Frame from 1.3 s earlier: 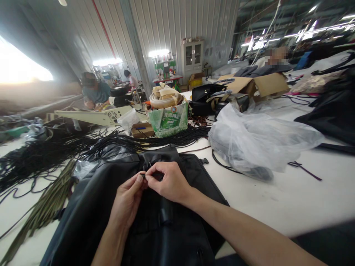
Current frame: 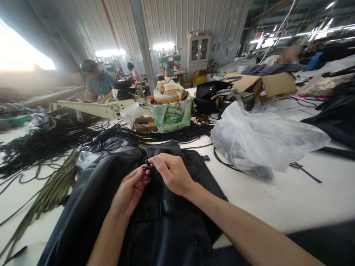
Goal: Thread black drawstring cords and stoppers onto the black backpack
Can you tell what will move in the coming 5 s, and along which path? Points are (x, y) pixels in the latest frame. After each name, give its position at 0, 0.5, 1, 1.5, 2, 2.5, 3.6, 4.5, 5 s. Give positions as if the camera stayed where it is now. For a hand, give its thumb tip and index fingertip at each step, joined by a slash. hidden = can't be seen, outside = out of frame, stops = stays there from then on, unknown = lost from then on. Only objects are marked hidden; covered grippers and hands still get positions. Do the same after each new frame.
black drawstring cord with stopper: (147, 166) (147, 167) (145, 169) (147, 169) (148, 169) (148, 169) (147, 171) (144, 171) (140, 172)
left hand: (144, 168)/(147, 166) (145, 169)/(147, 166) (144, 169)/(147, 166) (143, 168)/(147, 166) (144, 169)/(148, 166) (145, 168)/(148, 166) (147, 168)/(150, 167) (144, 171)/(143, 168) (137, 169)/(143, 167)
right hand: (153, 159)/(149, 168) (159, 160)/(151, 158) (153, 170)/(143, 170) (153, 171)/(150, 172) (155, 171)/(152, 174) (154, 170)/(153, 176) (151, 173)/(150, 178) (145, 173)/(142, 173) (144, 177)/(141, 177)

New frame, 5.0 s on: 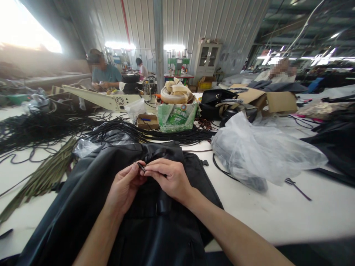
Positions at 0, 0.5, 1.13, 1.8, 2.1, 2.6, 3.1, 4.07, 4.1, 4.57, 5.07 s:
black drawstring cord with stopper: (142, 168) (144, 168) (146, 168) (145, 166) (144, 166) (146, 165) (146, 168) (154, 169) stops
left hand: (140, 165)/(145, 164) (145, 166)/(146, 174) (147, 168)/(149, 176) (146, 168)/(145, 162) (142, 166)/(143, 165) (144, 164)/(145, 165) (143, 166)/(144, 170) (148, 169)/(144, 167) (147, 169)/(144, 167) (146, 164)/(142, 166) (145, 165)/(143, 166)
right hand: (146, 174)/(143, 173) (146, 175)/(143, 173) (149, 173)/(143, 176) (151, 168)/(147, 169) (151, 170)/(148, 172) (153, 167)/(150, 170) (155, 168)/(153, 171) (216, 168)/(216, 169) (215, 167)/(216, 167) unknown

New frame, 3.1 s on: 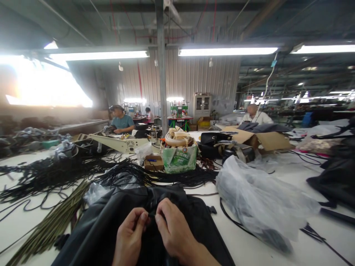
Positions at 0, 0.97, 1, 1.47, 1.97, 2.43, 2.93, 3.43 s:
black drawstring cord with stopper: (151, 216) (159, 216) (159, 217) (157, 217) (157, 216) (148, 212) (149, 213) (167, 221)
left hand: (148, 213)/(149, 219) (153, 216)/(149, 215) (153, 216)/(148, 215) (151, 211)/(147, 213) (151, 212)/(148, 214) (148, 211)/(146, 214) (139, 206)/(136, 211) (124, 210)/(128, 216)
right hand: (159, 215)/(157, 219) (222, 216)/(223, 218) (220, 214)/(221, 215) unknown

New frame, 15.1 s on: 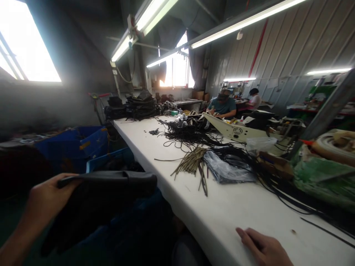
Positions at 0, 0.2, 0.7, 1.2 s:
black backpack: (97, 203) (88, 241) outside outside
left hand: (81, 181)/(80, 181) (99, 179)/(92, 183) outside/(109, 237) outside
right hand: (238, 233)/(247, 250) (226, 233)/(225, 236) (133, 251)/(153, 250) (139, 225)/(153, 227)

